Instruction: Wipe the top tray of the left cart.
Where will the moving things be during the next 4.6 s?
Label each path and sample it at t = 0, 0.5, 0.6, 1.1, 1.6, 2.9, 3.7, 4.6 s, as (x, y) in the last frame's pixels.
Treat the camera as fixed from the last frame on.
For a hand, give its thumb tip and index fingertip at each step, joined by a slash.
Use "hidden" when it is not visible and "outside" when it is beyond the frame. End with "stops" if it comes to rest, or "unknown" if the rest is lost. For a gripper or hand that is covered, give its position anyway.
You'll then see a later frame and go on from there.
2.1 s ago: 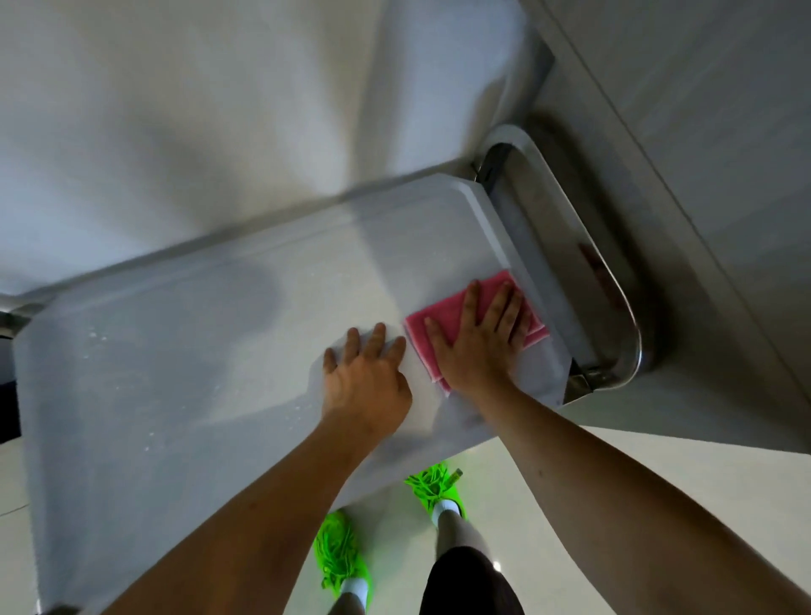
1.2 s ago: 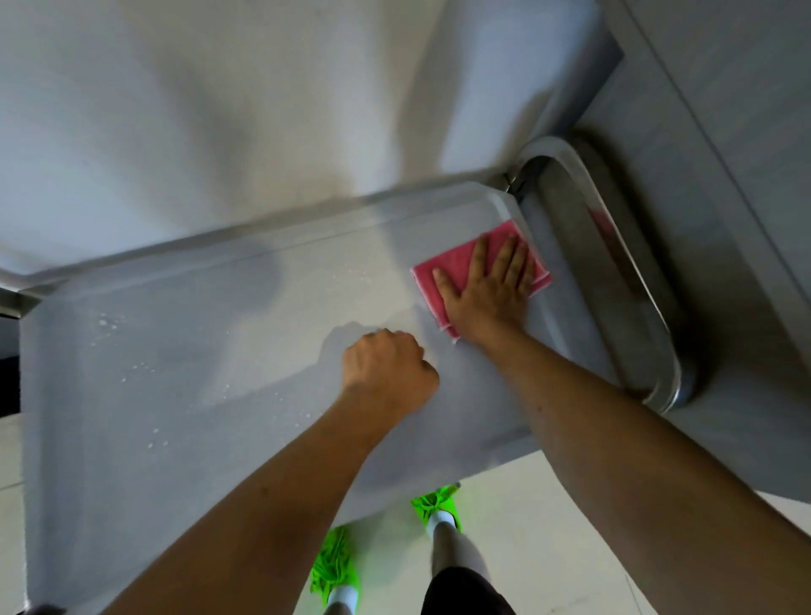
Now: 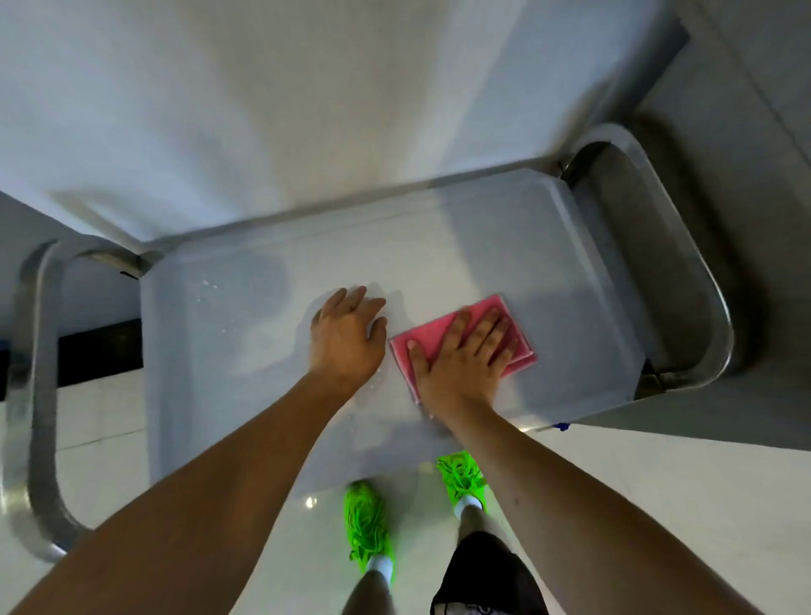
pink cleaning cloth: (463, 346) (438, 226) (433, 222) (373, 266) (394, 393) (235, 285) (223, 410) (460, 428)
left hand: (373, 325)/(373, 308) (361, 314)/(357, 296) (352, 320)/(350, 301) (308, 328)/(304, 306) (279, 366)/(274, 343) (160, 385)/(137, 370) (118, 357)/(132, 361) (336, 367)/(311, 337)
right hand: (416, 339)/(472, 312) (391, 219)/(448, 196) (385, 213)/(443, 192) (322, 271)/(374, 232) (340, 400)/(396, 355) (191, 314)/(205, 255) (180, 439)/(170, 399) (430, 468)/(429, 413)

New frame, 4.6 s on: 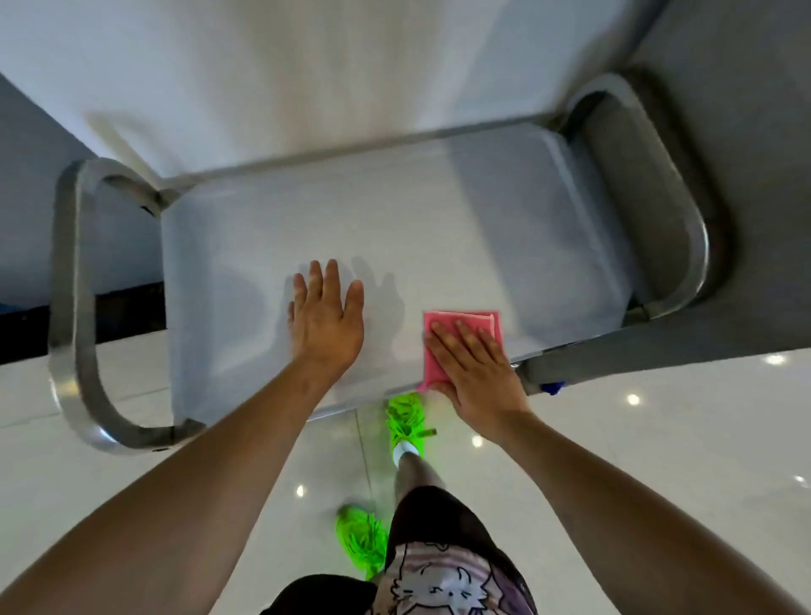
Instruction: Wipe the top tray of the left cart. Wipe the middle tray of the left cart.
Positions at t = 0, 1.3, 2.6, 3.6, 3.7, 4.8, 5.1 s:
pink cleaning cloth: (463, 350) (577, 244) hidden (602, 322) (597, 329) (306, 480) (333, 436)
left hand: (351, 283)/(327, 261) (436, 215)/(415, 191) (177, 302)/(148, 285) (426, 290)/(400, 255) (435, 312)/(410, 274) (279, 551)/(259, 524) (291, 496)/(275, 471)
right hand: (435, 386)/(434, 338) (537, 225)/(571, 197) unknown

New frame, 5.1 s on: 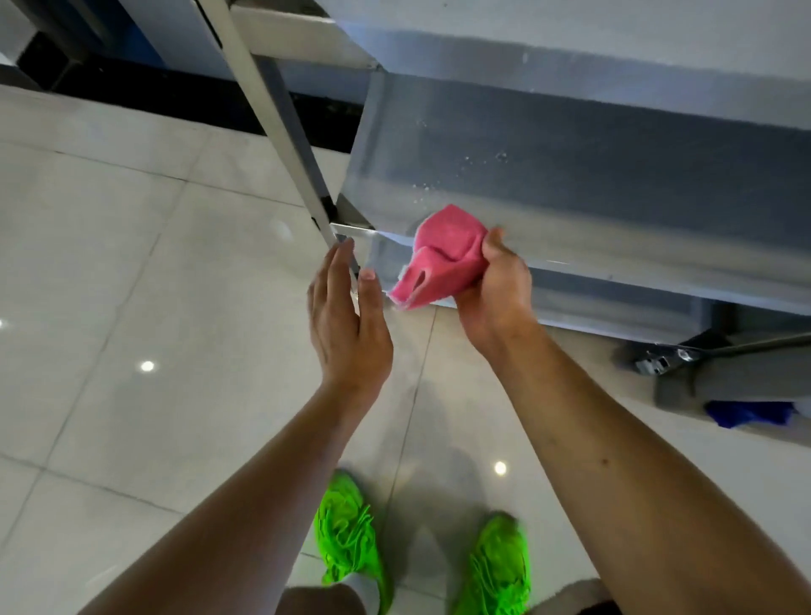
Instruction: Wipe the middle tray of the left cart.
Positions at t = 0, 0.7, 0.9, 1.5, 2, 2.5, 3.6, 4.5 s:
pink cleaning cloth: (444, 255) (440, 217) (416, 217) (399, 113) (480, 47) (606, 73) outside (634, 154)
left hand: (362, 269)/(348, 241) (375, 183)/(366, 150) (359, 190)/(353, 161) (364, 173)/(354, 145) (385, 169)/(358, 143) (503, 172)/(477, 132) (587, 207)/(573, 168) (447, 174)/(459, 148)
right hand: (491, 229)/(460, 230) (438, 166)/(462, 127) (394, 208)/(396, 184) (366, 129)/(366, 88) (442, 44)/(464, 10) (568, 65)/(597, 33) (784, 156)/outside (588, 141)/(621, 104)

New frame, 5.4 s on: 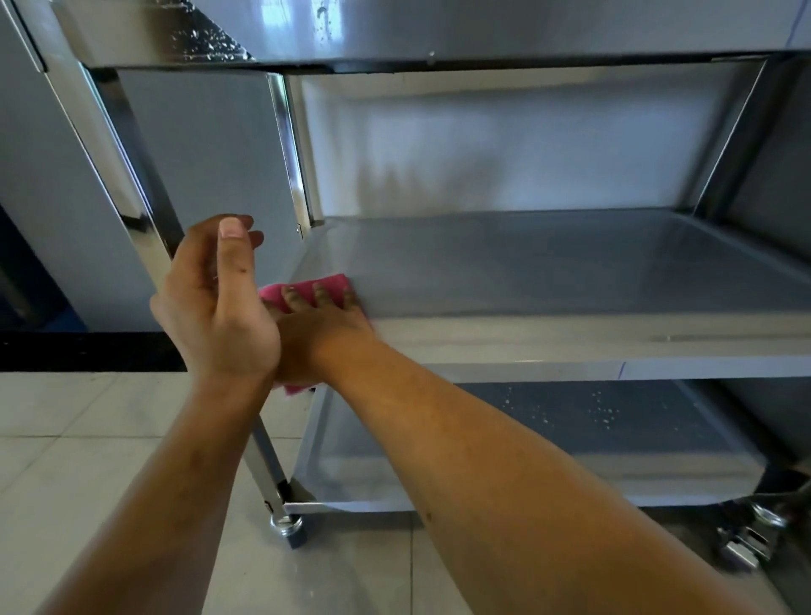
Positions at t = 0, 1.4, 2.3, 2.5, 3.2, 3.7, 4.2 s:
pink cleaning cloth: (310, 323) (782, 489) (582, 437) (499, 422) (388, 463) (366, 393) (417, 370)
left hand: (218, 220)/(249, 219) (588, 248)/(585, 244) (465, 426)/(461, 417) (388, 401)/(388, 387) (338, 420)/(329, 404) (322, 404)/(317, 385) (383, 423)/(362, 397)
right hand: (253, 371)/(260, 292) outside/(806, 454) (624, 428)/(598, 415) (507, 368)/(457, 383) (356, 480)/(362, 434) (332, 404)/(343, 372) (389, 372)/(402, 347)

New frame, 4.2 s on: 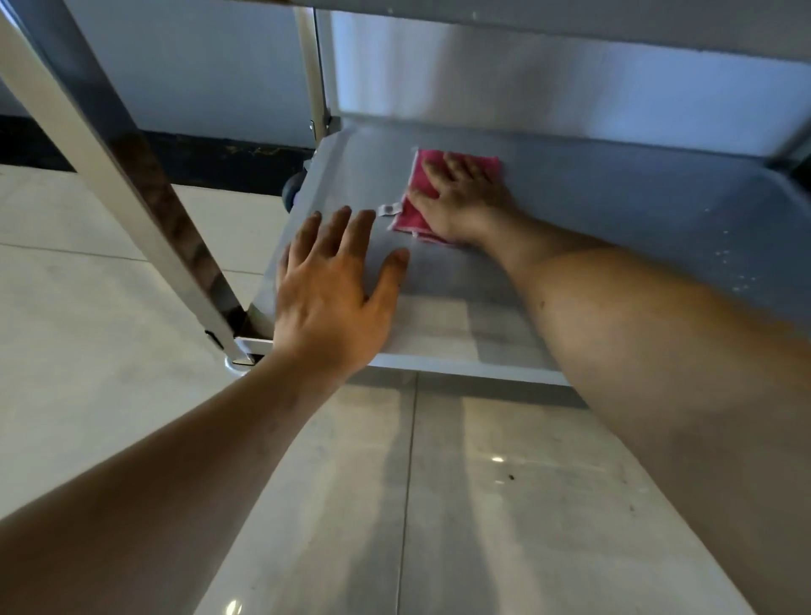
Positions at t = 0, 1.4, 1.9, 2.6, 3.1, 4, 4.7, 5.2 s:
pink cleaning cloth: (450, 193) (529, 267) (743, 310) outside (593, 217) (721, 203) (365, 188) (367, 340)
left hand: (400, 247)/(366, 208) (453, 248)/(408, 203) (752, 342)/(688, 276) (800, 302)/(726, 249) (748, 274)/(684, 227) (776, 274)/(716, 227) (395, 132)/(369, 96) (374, 211)/(354, 167)
right hand: (409, 188)/(429, 156) (484, 261)/(499, 214) (695, 298)/(712, 255) (758, 286)/(761, 241) (563, 226)/(564, 181) (682, 181)/(734, 168) (326, 217)/(335, 174) (312, 367)/(334, 276)

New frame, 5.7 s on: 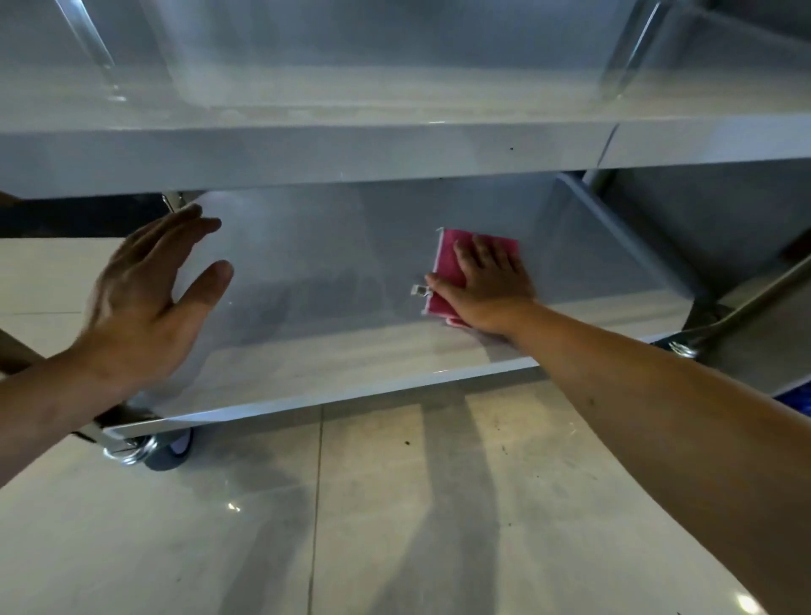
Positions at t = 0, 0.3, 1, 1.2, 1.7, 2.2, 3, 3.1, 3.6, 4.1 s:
pink cleaning cloth: (473, 275) (561, 272) (626, 292) (630, 291) (560, 278) (394, 279) (248, 350) (227, 376) hidden hidden
left hand: (222, 259)/(214, 219) (234, 336)/(238, 281) (272, 371)/(265, 344) (272, 364)/(269, 342) (292, 344)/(280, 326) (292, 349)/(286, 327) (211, 382)/(203, 333) (208, 384)/(197, 324) unknown
right hand: (428, 278)/(460, 238) (515, 258)/(559, 233) (581, 271)/(634, 254) (584, 266)/(644, 253) (513, 272)/(550, 241) (340, 284)/(375, 243) (216, 355)/(212, 344) (217, 331)/(188, 342) unknown

